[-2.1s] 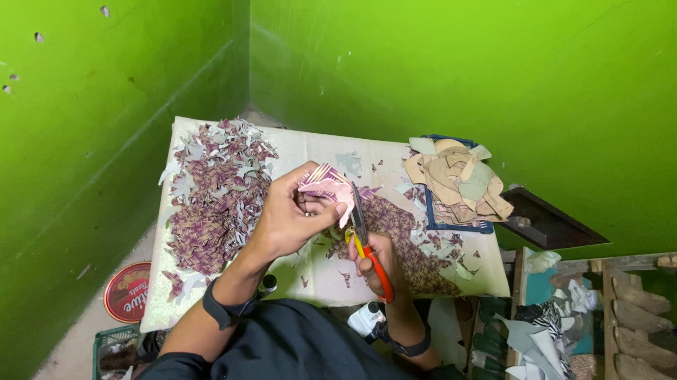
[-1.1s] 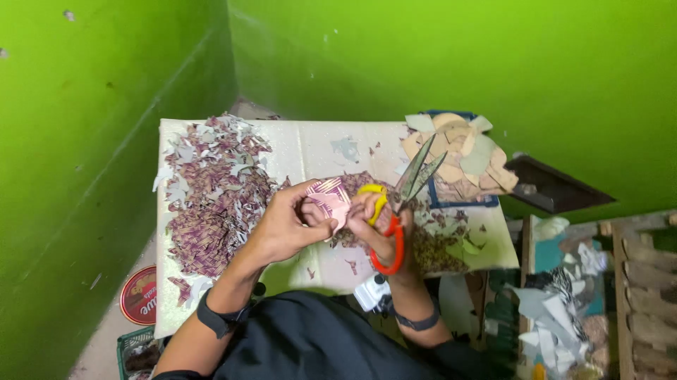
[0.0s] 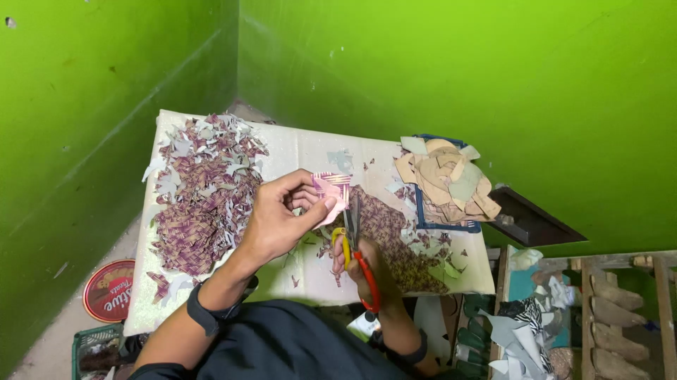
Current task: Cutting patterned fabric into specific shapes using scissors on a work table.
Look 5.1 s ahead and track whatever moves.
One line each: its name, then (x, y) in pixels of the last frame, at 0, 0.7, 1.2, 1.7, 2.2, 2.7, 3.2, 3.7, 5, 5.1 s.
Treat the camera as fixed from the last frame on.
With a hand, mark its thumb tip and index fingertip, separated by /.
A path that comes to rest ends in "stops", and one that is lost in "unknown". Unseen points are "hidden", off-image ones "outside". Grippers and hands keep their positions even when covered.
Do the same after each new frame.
scissors with red and yellow handles: (353, 245) (351, 239) (355, 241) (353, 239) (353, 238) (350, 247) (356, 242) (345, 249) (367, 224) (373, 219)
pink paper template: (334, 197) (334, 199) (336, 203) (330, 198) (337, 205) (332, 219) (323, 215) (323, 221) (329, 206) (336, 210)
small purple patterned fabric piece: (334, 185) (336, 185) (339, 191) (334, 186) (336, 192) (327, 207) (324, 204) (320, 210) (315, 196) (321, 203)
left hand: (331, 203)/(324, 199) (332, 202)/(328, 195) (335, 210)/(332, 202) (330, 207)/(326, 198) (339, 215)/(336, 209) (330, 229)/(326, 225) (319, 228)/(309, 225) (317, 234)/(312, 229) (327, 208)/(320, 197) (331, 212)/(326, 204)
right hand: (355, 269)/(338, 257) (357, 265)/(337, 259) (365, 272)/(341, 261) (357, 269)/(347, 262) (360, 269)/(343, 266) (359, 278)/(342, 266) (369, 271)/(343, 263) (349, 275)/(339, 266) (336, 241)/(350, 235) (338, 238)/(354, 233)

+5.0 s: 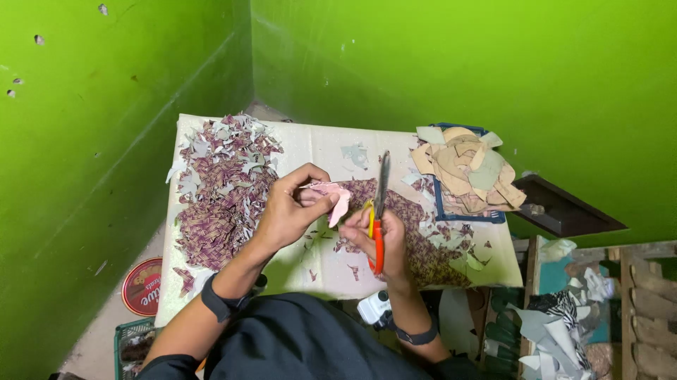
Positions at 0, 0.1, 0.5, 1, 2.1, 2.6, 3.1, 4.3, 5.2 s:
scissors with red and yellow handles: (378, 213) (384, 207) (386, 205) (395, 198) (404, 205) (398, 219) (369, 227) (364, 230) (363, 227)
pink paper template: (337, 196) (345, 200) (351, 207) (344, 214) (339, 224) (335, 203) (343, 161) (356, 173) (357, 176)
small purple patterned fabric piece: (323, 187) (330, 194) (346, 201) (347, 216) (347, 226) (344, 204) (353, 162) (368, 174) (367, 179)
left hand: (335, 198)/(328, 187) (340, 202)/(334, 194) (340, 206)/(332, 182) (335, 220)/(346, 204) (335, 249)/(361, 211) (331, 234)/(357, 185) (339, 188)/(368, 137) (354, 196)/(380, 145) (351, 204)/(383, 152)
right hand: (347, 231)/(362, 224) (349, 229)/(365, 223) (355, 216)/(370, 214) (360, 208)/(374, 208) (371, 213)/(382, 213) (374, 230)/(378, 228) (365, 252)/(351, 245) (359, 256)/(353, 244) (369, 262)/(348, 242)

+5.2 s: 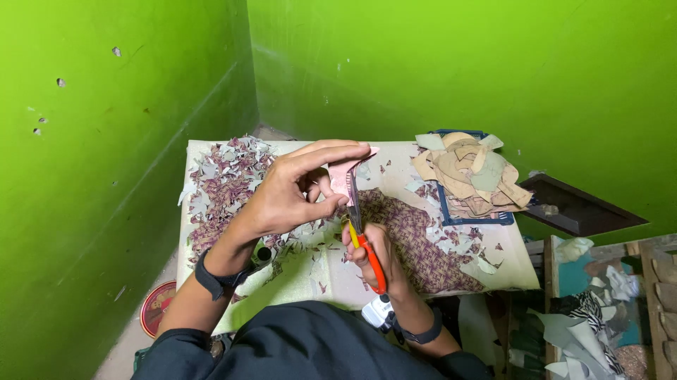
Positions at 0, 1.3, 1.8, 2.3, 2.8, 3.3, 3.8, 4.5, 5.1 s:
scissors with red and yellow handles: (359, 227) (427, 202) (412, 203) (411, 216) (392, 246) (391, 246) (395, 247) (392, 243) (395, 226)
pink paper template: (341, 173) (335, 199) (335, 211) (319, 204) (306, 201) (317, 213) (321, 215) (329, 219) (321, 170)
small purple patterned fabric piece: (350, 175) (346, 200) (344, 213) (329, 205) (315, 208) (324, 222) (327, 224) (334, 229) (329, 168)
left hand: (339, 201)/(362, 149) (325, 223)/(359, 182) (323, 237)/(361, 197) (304, 224)/(346, 188) (278, 230)/(341, 200) (289, 247)/(358, 220) (284, 239)/(353, 219) (296, 243)/(367, 226) (324, 196)/(339, 150)
right hand: (363, 258)/(348, 244) (382, 208)/(389, 202) (371, 208)/(381, 205) (381, 231)/(385, 228) (400, 275)/(396, 255) (383, 269)/(389, 254) (393, 260)/(404, 267) (387, 259)/(395, 259) (418, 267)/(382, 254)

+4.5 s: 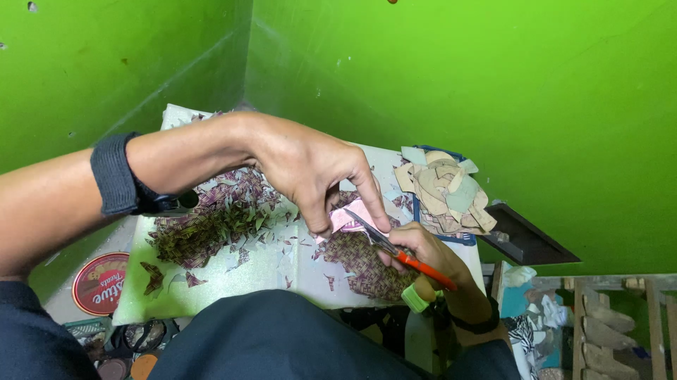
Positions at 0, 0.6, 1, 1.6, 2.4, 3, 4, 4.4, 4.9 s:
scissors with red and yellow handles: (389, 248) (391, 232) (388, 247) (394, 242) (400, 233) (398, 232) (375, 260) (366, 256) (371, 262)
pink paper template: (350, 215) (337, 165) (360, 183) (380, 172) (392, 188) (408, 186) (350, 213) (354, 215) (329, 237)
small purple patterned fabric piece: (353, 226) (345, 165) (369, 180) (386, 179) (397, 194) (414, 184) (353, 209) (352, 207) (339, 237)
left hand: (314, 235)/(385, 228) (334, 192)/(359, 149) (363, 193)/(374, 169) (381, 182)/(373, 159) (393, 196)/(383, 175) (411, 194)/(397, 177) (354, 215)/(349, 211) (355, 214)/(351, 213) (343, 238)/(335, 238)
right hand: (384, 262)/(389, 264) (414, 274)/(373, 258) (403, 275)/(378, 265) (401, 261)/(399, 257) (408, 253)/(401, 243) (411, 259)/(401, 251) (380, 277)/(385, 270) (370, 269)/(373, 274) (347, 249)/(340, 236)

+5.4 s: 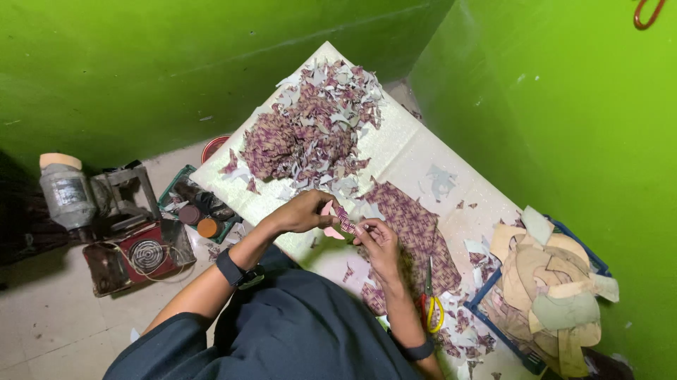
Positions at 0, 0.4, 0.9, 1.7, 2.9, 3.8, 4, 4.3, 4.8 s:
scissors with red and yellow handles: (429, 292) (429, 292) (429, 292) (429, 292) (429, 292) (429, 292) (429, 292) (429, 292) (427, 279)
pink paper template: (330, 218) (291, 182) hidden hidden hidden (326, 161) (362, 208) (394, 251) (410, 271)
small purple patterned fabric piece: (344, 217) (307, 186) (279, 142) (286, 146) hidden hidden hidden hidden hidden
left hand: (338, 221)/(335, 216) (300, 180)/(301, 175) (265, 134)/(268, 127) (283, 148)/(277, 134) (257, 150)/(282, 135) (335, 132)/(339, 134) (370, 188)/(370, 193) (402, 232)/(400, 234) (416, 254)/(410, 251)
right hand: (358, 230)/(358, 225) (319, 188)/(322, 188) (288, 146)/(300, 136) (282, 149)/(299, 139) (287, 161)/(291, 135) (335, 170)/(334, 166) (380, 219)/(379, 215) (423, 296)/(423, 292) (435, 304)/(447, 301)

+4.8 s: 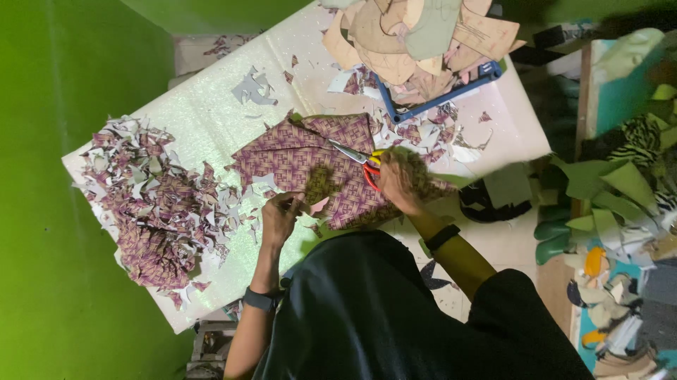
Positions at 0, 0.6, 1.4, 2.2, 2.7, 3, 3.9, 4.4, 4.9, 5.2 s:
scissors with red and yellow handles: (362, 159) (359, 159) (346, 156) (293, 103) (281, 96) (299, 102) (328, 88) (294, 94) (272, 103) (267, 109)
pink paper template: (316, 206) (324, 192) hidden hidden hidden hidden hidden (284, 182) (268, 182) (258, 179)
large purple patterned fabric sheet: (323, 169) (323, 169) (312, 169) (287, 168) (270, 159) (282, 156) (291, 158) (290, 176) stops
left hand: (302, 195)/(301, 193) (307, 186)/(311, 185) (304, 204)/(308, 191) (251, 189)/(260, 206) (228, 170)/(284, 171) (228, 165)/(236, 157) (239, 170)/(243, 173) (261, 179)/(271, 176) (242, 171)/(259, 189) (258, 179)/(262, 176)
right hand: (382, 170)/(386, 156) (352, 194)/(360, 174) (355, 185)/(348, 168) (289, 134)/(300, 131) (265, 131)/(281, 123) (284, 140)/(297, 131) (326, 137)/(337, 116) (286, 158)/(292, 130) (270, 160)/(285, 138) (268, 161)/(283, 143)

